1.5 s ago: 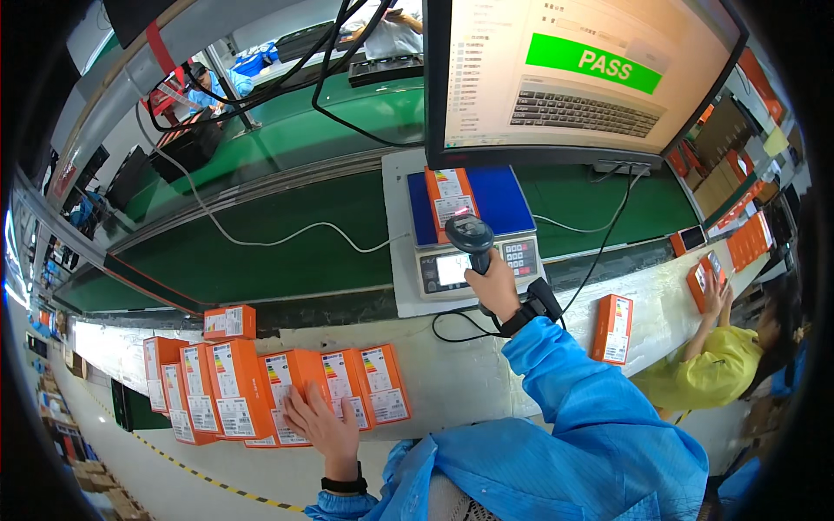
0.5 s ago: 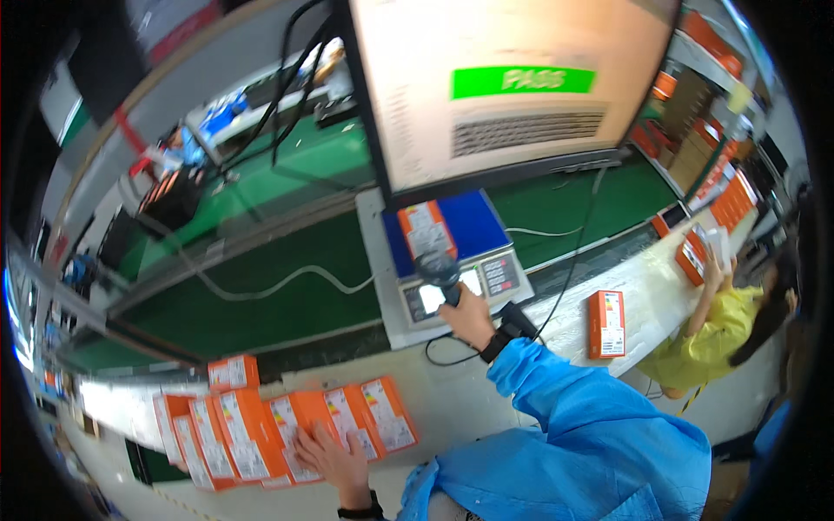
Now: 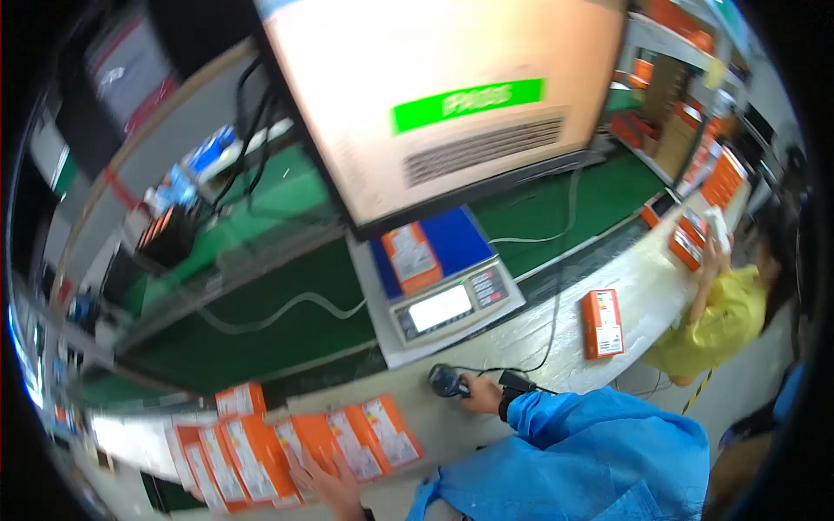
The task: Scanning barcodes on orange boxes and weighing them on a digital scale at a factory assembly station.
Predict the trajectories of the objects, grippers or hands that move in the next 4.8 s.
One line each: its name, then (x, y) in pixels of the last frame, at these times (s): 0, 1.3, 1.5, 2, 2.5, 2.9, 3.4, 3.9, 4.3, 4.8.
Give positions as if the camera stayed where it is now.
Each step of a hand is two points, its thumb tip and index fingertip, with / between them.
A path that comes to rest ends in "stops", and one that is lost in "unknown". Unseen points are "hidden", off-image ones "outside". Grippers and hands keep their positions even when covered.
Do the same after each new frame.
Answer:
black handheld barcode scanner: (453, 383) (463, 383) (463, 383) (463, 383) (463, 383) (458, 371) (443, 276) (440, 280) (439, 329) (470, 379)
orange box with white label: (412, 255) (484, 346) (568, 343) (623, 313) stops
orange box with white label: (257, 457) (309, 368) (386, 281) (417, 243) stops
left hand: (335, 457)/(302, 446) (334, 392)/(286, 370) (401, 297)/(359, 272) (434, 246)/(396, 235) (367, 359)/(333, 339) (331, 463)/(293, 456) (325, 456)/(286, 451) (326, 457)/(286, 451) (326, 452)/(284, 451) (344, 463)/(289, 448)
right hand: (462, 397)/(460, 377) (507, 376)/(508, 321) (582, 387)/(593, 332) (617, 340)/(639, 309) (501, 384)/(504, 355) (467, 388)/(466, 368) (442, 301)/(447, 289) (441, 305)/(445, 294) (443, 351)/(451, 332) (449, 361)/(468, 330)

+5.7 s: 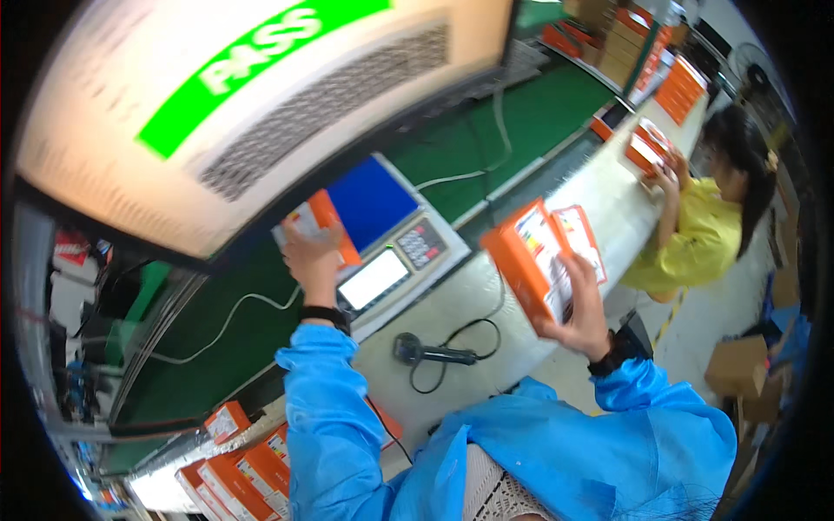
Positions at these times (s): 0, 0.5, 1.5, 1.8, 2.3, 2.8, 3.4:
black handheld barcode scanner: (424, 352) (424, 352) (371, 263) (367, 252) (367, 251) (366, 255) (361, 263)
orange box with white label: (534, 264) (582, 230) (584, 242) stops
orange box with white label: (317, 234) (332, 224) (324, 228) stops
left hand: (337, 226)/(285, 223) (338, 221)/(296, 223) (326, 457)/(297, 463) (324, 455)/(299, 461) unknown
right hand: (543, 318)/(561, 257) (572, 267)/(594, 226) (381, 291)/(388, 269) (377, 277)/(384, 255) (378, 277)/(385, 259) (379, 280)/(386, 262) (375, 287)/(382, 270)

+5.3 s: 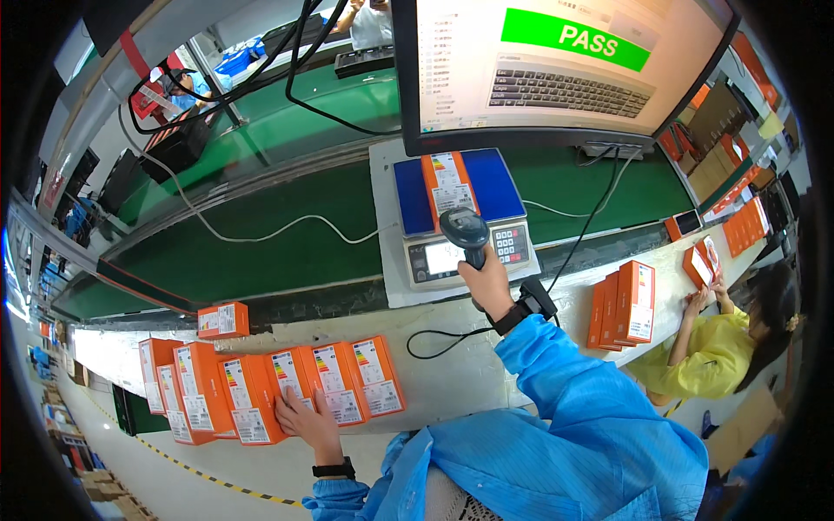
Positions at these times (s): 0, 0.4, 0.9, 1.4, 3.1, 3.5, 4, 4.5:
black handheld barcode scanner: (468, 236) (465, 238) (451, 322) (464, 333) (464, 327) (459, 296) (466, 220) (465, 226)
orange box with white label: (448, 186) (448, 186) (448, 186) (452, 194) (652, 296) stops
orange box with white label: (292, 386) (292, 386) (292, 386) (306, 383) (444, 186) stops
right hand: (462, 263)/(472, 253) (457, 267)/(467, 254) (451, 345)/(461, 322) (431, 228)/(464, 191) (474, 347)/(481, 322) (462, 318)/(468, 301) (461, 247)/(472, 233) (459, 253)/(471, 240)

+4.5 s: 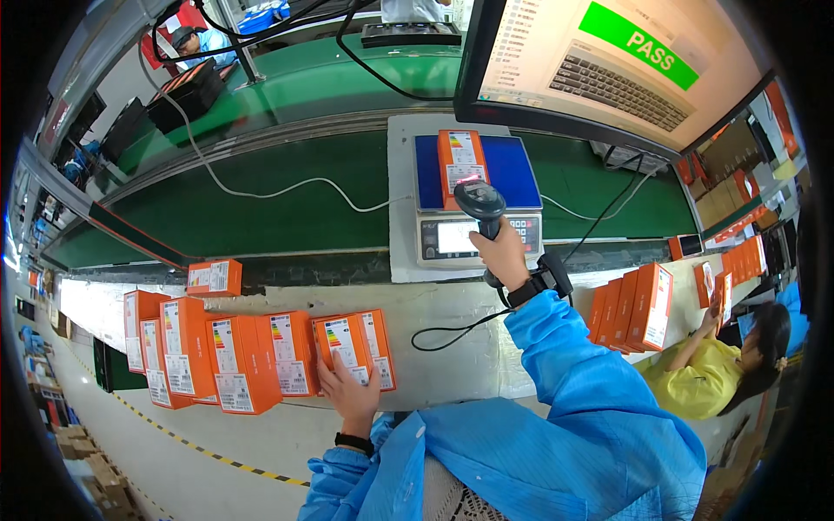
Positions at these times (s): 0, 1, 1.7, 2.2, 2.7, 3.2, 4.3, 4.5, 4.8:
black handheld barcode scanner: (483, 208) (480, 213) (477, 214) (477, 216) (475, 217) (474, 217) (478, 220) (466, 232) (449, 304)
right hand: (472, 235)/(484, 225) (467, 238)/(481, 225) (465, 240)/(479, 231) (463, 241)/(478, 235) (461, 243)/(476, 234) (460, 241)/(473, 234) (465, 244)/(476, 238) (459, 256)/(473, 244) (448, 327)/(456, 301)

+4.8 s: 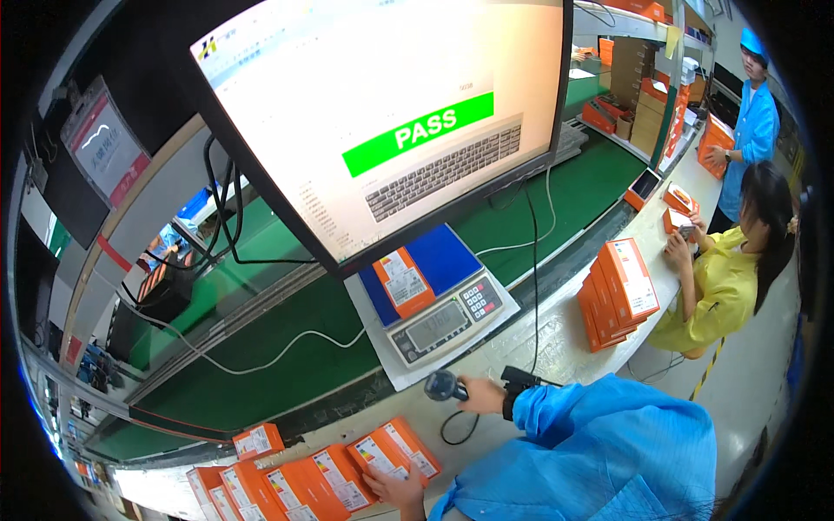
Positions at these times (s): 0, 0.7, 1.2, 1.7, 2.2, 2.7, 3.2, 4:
black handheld barcode scanner: (447, 387) (464, 395) (464, 395) (464, 395) (464, 395) (464, 395) (458, 393) (416, 306)
orange box with white label: (403, 281) (404, 280) (411, 305) (606, 264) (631, 260) (623, 262) (623, 262) hidden
orange box with white label: (380, 460) (380, 459) (381, 461) (387, 444) (390, 300) (390, 291) stops
left hand: (412, 466)/(365, 469) (411, 465)/(360, 468) (406, 472)/(357, 469) (389, 439)/(346, 433) (396, 303)/(351, 289) (400, 282)/(361, 283) (399, 452)/(371, 444) unknown
right hand: (457, 405)/(455, 381) (387, 305)/(413, 262) (418, 335)/(426, 290) (607, 306)/(624, 257) (633, 283)/(658, 248) (534, 356)/(535, 337) (474, 408)/(468, 392) (421, 328)/(427, 318)

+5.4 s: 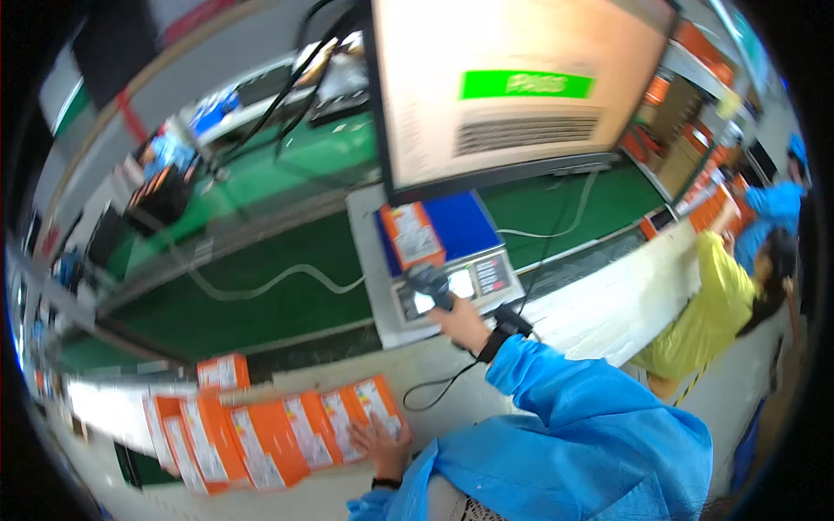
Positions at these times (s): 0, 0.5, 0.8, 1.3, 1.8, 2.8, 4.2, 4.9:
black handheld barcode scanner: (433, 287) (446, 362) (457, 359) (457, 359) (457, 359) (449, 353) (439, 266) (437, 265)
orange box with white label: (412, 236) (412, 236) (412, 236) (444, 280) (602, 323) (588, 329) stops
orange box with white label: (378, 409) (378, 409) (383, 415) (393, 414) (403, 246) (421, 228) stops
left hand: (405, 427)/(370, 414) (405, 429)/(366, 416) (423, 437)/(385, 423) (418, 426)/(370, 409) (428, 263)/(373, 237) (363, 430)/(341, 419) (287, 455)/(251, 453) (282, 453)/(246, 451)
right hand: (432, 313)/(439, 304) (446, 379)/(455, 356) (426, 275)/(454, 243) (455, 314)/(464, 266) (592, 355)/(614, 326) (460, 371)/(459, 353) (433, 292)/(440, 284) (431, 291)/(439, 283)

